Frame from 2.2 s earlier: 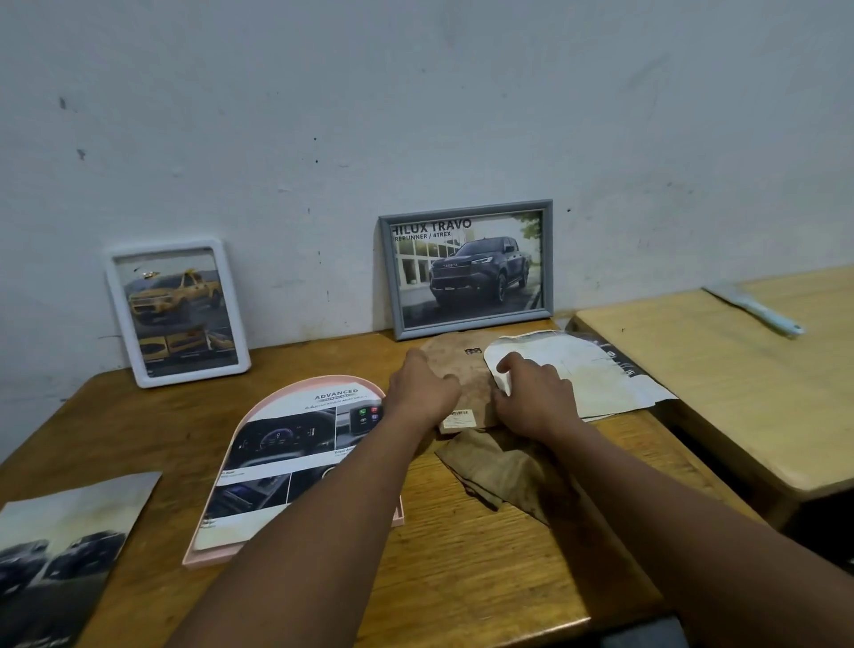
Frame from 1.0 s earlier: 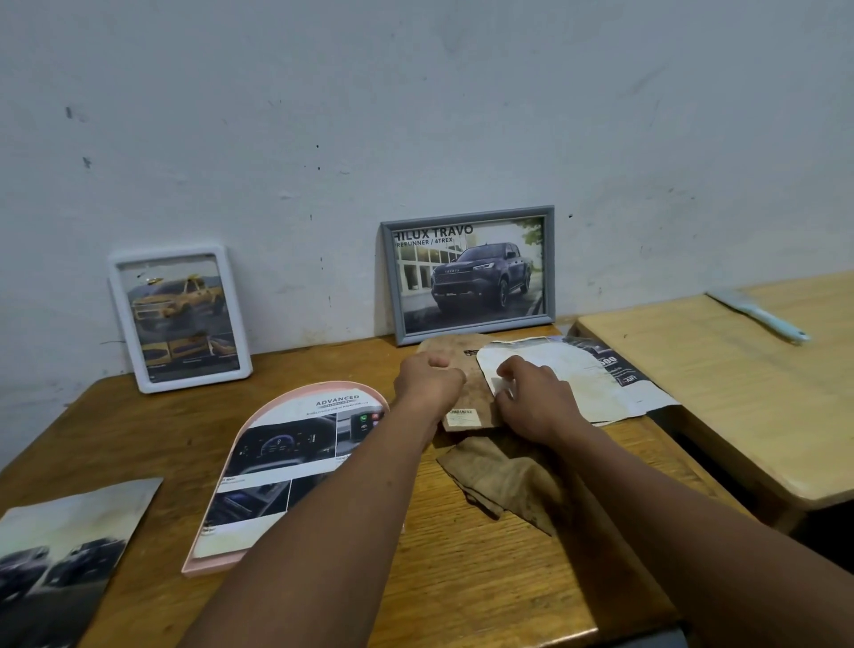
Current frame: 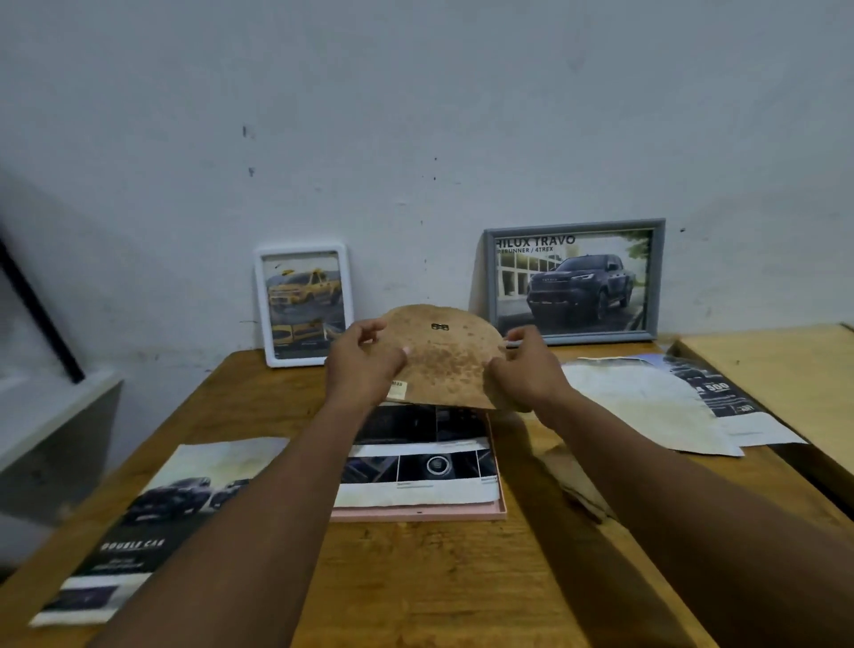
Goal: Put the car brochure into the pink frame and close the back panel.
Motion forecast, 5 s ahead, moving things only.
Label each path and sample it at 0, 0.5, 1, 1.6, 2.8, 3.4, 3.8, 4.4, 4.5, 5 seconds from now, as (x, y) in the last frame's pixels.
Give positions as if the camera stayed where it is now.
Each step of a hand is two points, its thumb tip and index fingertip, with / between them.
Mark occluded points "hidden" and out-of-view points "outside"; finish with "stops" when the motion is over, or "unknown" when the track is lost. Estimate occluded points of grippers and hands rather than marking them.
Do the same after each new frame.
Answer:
pink arched picture frame: (416, 461) (416, 461) (416, 461) (416, 461) (416, 461) (416, 461) (411, 454) (408, 452) (409, 453) (420, 444)
arched brown back panel: (440, 358) (409, 435) (415, 446) (415, 446) (416, 440) (419, 440) (417, 440) (415, 439) (415, 439) (425, 432)
left hand: (405, 346)/(385, 324) (378, 431)/(352, 385) (386, 431)/(369, 394) (382, 427)/(373, 400) (403, 443)/(385, 404) (402, 436)/(379, 409) (390, 479)/(365, 410) (384, 495)/(366, 415) (388, 490)/(365, 412) (413, 431)/(384, 400)
right hand: (491, 361)/(503, 339) (449, 430)/(472, 393) (455, 437)/(478, 406) (437, 435)/(446, 412) (410, 476)/(436, 413) (417, 470)/(438, 414) (425, 469)/(445, 400) (418, 478)/(435, 413) (418, 479)/(434, 415) (457, 403)/(483, 387)

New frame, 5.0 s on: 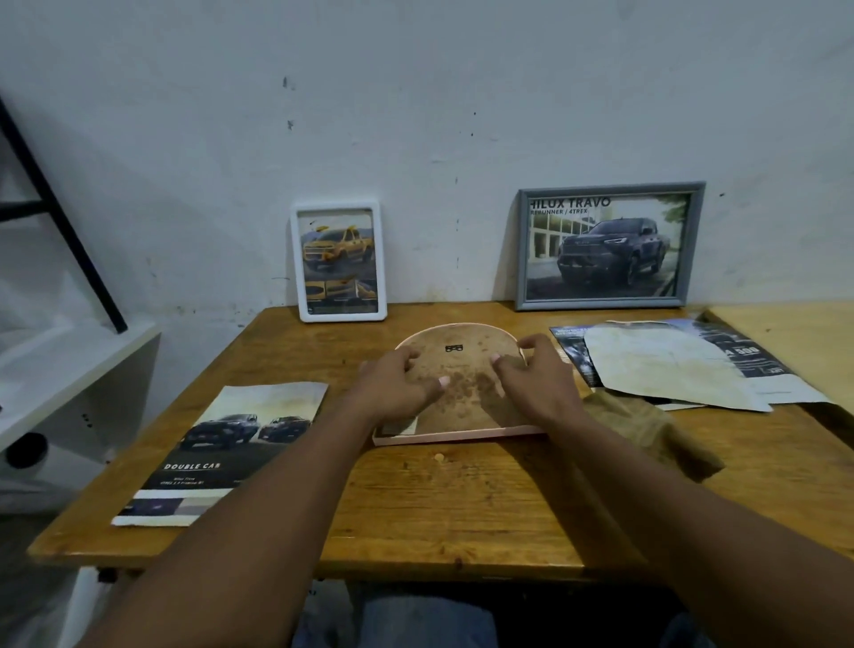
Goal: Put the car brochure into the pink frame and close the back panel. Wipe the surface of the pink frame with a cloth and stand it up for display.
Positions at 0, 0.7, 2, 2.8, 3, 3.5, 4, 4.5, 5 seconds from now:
pink arched picture frame: (459, 386) (437, 336) (459, 383) stops
arch-cut car brochure: hidden (441, 328) (457, 375) stops
brown cloth: (651, 430) (651, 430) (668, 430) (485, 304) (428, 316) (427, 321) (461, 314) (418, 351) (419, 349)
left hand: (449, 377)/(419, 351) (418, 220)/(421, 248) (586, 409)/(566, 361) (410, 346)/(402, 311) (413, 348)/(405, 312) (412, 355)/(402, 314) (409, 340)/(394, 315) (406, 341)/(392, 325) (406, 342)/(392, 325)
right hand: (492, 353)/(516, 340) (451, 218)/(457, 235) (618, 431)/(611, 404) (475, 311)/(466, 299) (436, 331)/(432, 327) (440, 369)/(430, 350) (462, 359)/(459, 338) (423, 381)/(409, 351) (449, 388)/(416, 359)

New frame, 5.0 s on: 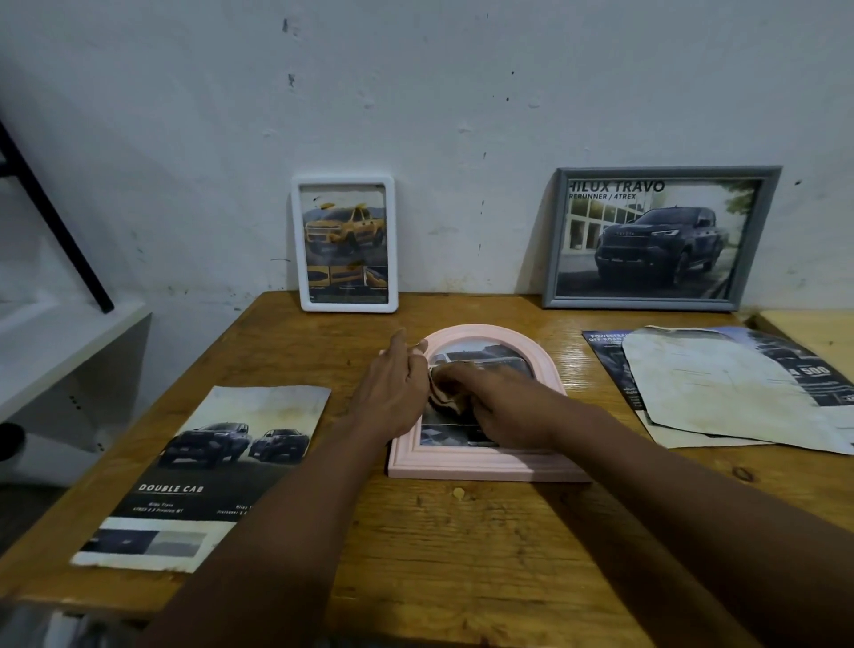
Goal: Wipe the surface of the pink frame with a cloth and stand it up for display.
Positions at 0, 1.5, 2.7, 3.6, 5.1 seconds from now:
brown cloth: (448, 387) (451, 435) (522, 319) (557, 453) (430, 381)
left hand: (421, 347)/(405, 324) (419, 347)/(408, 328) (420, 347)/(411, 326) (426, 349)/(410, 333) (422, 368)/(405, 337)
right hand: (470, 405)/(433, 368) (463, 445)/(449, 377) (523, 309)/(518, 298) (481, 502)/(512, 434) (514, 398)/(523, 375)

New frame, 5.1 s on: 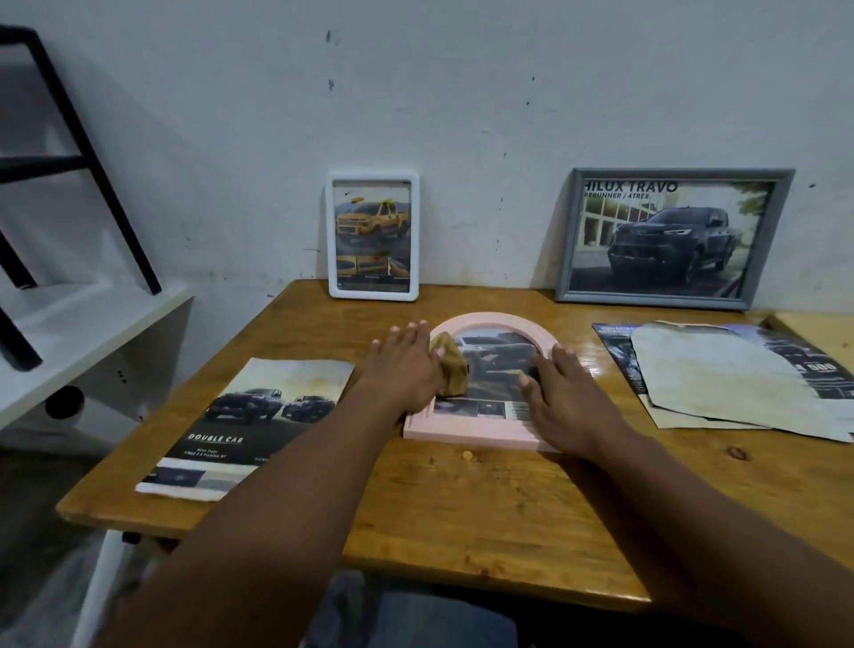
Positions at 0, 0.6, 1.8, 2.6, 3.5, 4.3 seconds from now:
pink arched picture frame: (487, 379) (487, 379) (487, 379) (486, 323) (496, 217) (497, 223)
arch-cut car brochure: (487, 373) (487, 373) (487, 373) (487, 315) (496, 212) (497, 214)
brown cloth: (446, 365) (488, 325) (600, 373) (635, 410) stops
left hand: (439, 347)/(424, 321) (485, 307)/(469, 291) (473, 330)/(451, 305) (460, 300)/(434, 284) (484, 245)/(450, 206) (349, 236)/(314, 219)
right hand: (523, 376)/(532, 358) (524, 377)/(522, 348) (591, 350)/(602, 349) (527, 296)/(544, 276) (522, 250)/(539, 215) (406, 246)/(420, 216)

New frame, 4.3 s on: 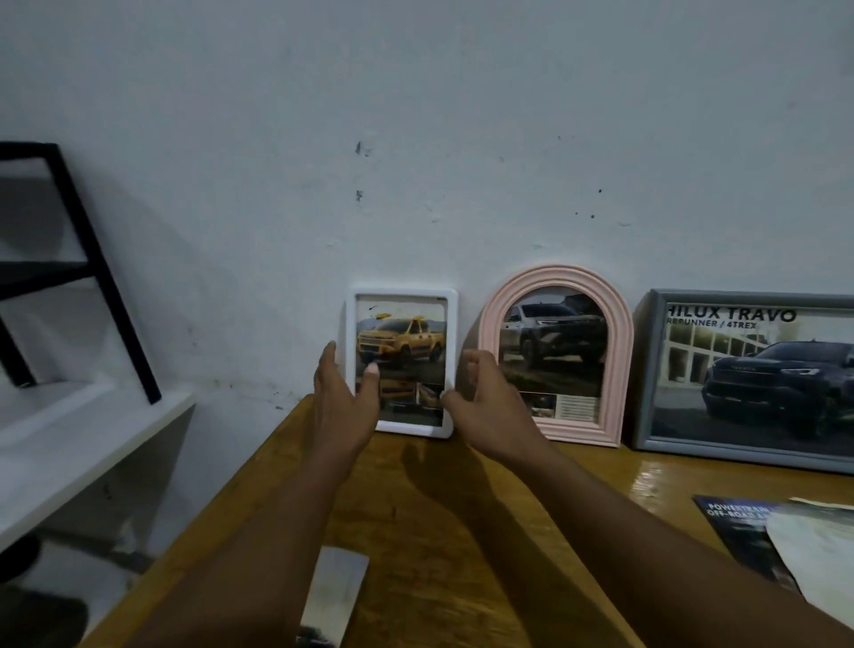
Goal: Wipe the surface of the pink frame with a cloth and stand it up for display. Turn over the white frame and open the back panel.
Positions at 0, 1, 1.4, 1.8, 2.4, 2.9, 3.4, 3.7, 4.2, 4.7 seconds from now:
white rectangular picture frame: (400, 361) (504, 428) (717, 599) outside (565, 631) stops
rectangular brown back panel with stand: hidden hidden hidden outside (562, 604) (562, 604) (551, 602) (550, 593) (552, 585) (556, 574)
yellow truck brochure with Safety page on reverse: (400, 361) (497, 420) (685, 569) hidden hidden hidden hidden hidden hidden (550, 598)
left hand: (371, 364)/(331, 340) (428, 425)/(425, 424) (588, 454)/(566, 477) (475, 390)/(469, 398) (535, 503)/(499, 461) (534, 531)/(500, 472) (525, 526)/(487, 468) (523, 521)/(484, 464) (519, 516)/(477, 458) (526, 519)/(471, 451)
right hand: (442, 390)/(460, 347) (556, 377)/(560, 321) (688, 450)/(694, 371) (501, 572)/(491, 506) (602, 578)/(616, 528) (558, 528)/(581, 490) (561, 496)/(591, 481) (554, 484)/(583, 471) (560, 473)/(596, 444) (572, 460)/(575, 449)

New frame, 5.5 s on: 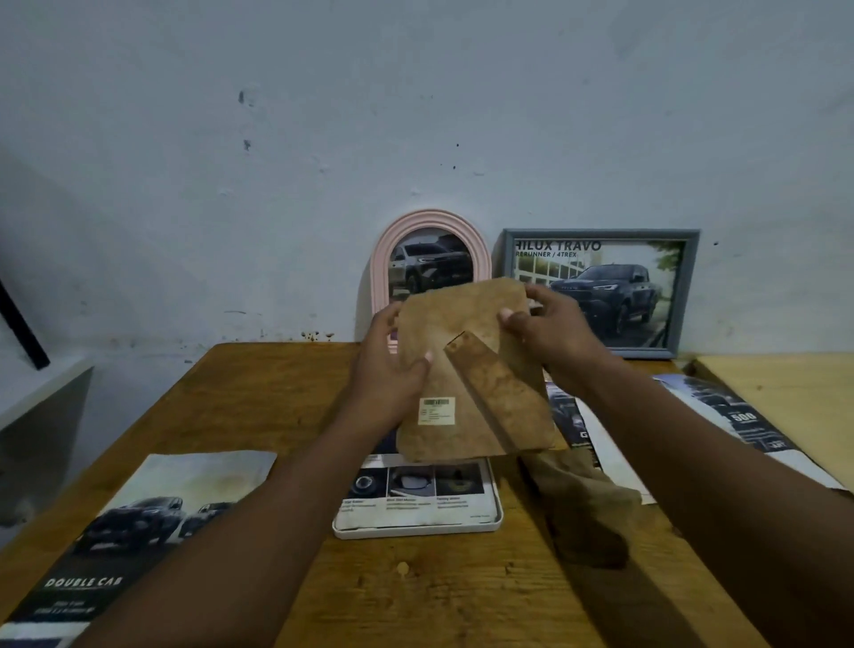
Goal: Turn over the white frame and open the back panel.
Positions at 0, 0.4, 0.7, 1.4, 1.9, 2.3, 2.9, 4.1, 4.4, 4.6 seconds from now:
rectangular brown back panel with stand: (474, 371) (566, 355) (571, 382) (561, 419) stops
yellow truck brochure with Safety page on reverse: (419, 481) (419, 481) (419, 481) (419, 481) (419, 481) (419, 481) (397, 467) stops
left hand: (429, 349)/(403, 302) (536, 344)/(502, 293) (541, 387)/(516, 337) (531, 425)/(523, 377) (386, 421)/(378, 389) (387, 414)/(372, 386) (385, 416)/(370, 383) (386, 414)/(369, 385) (387, 412)/(369, 384) (384, 411)/(363, 382)
right hand: (507, 310)/(508, 285) (615, 306)/(605, 266) (601, 360)/(601, 323) (553, 394)/(555, 385) (428, 431)/(445, 382) (434, 427)/(444, 381) (430, 417)/(441, 381) (439, 407)/(430, 363) (459, 388)/(460, 356) (453, 378)/(452, 350)

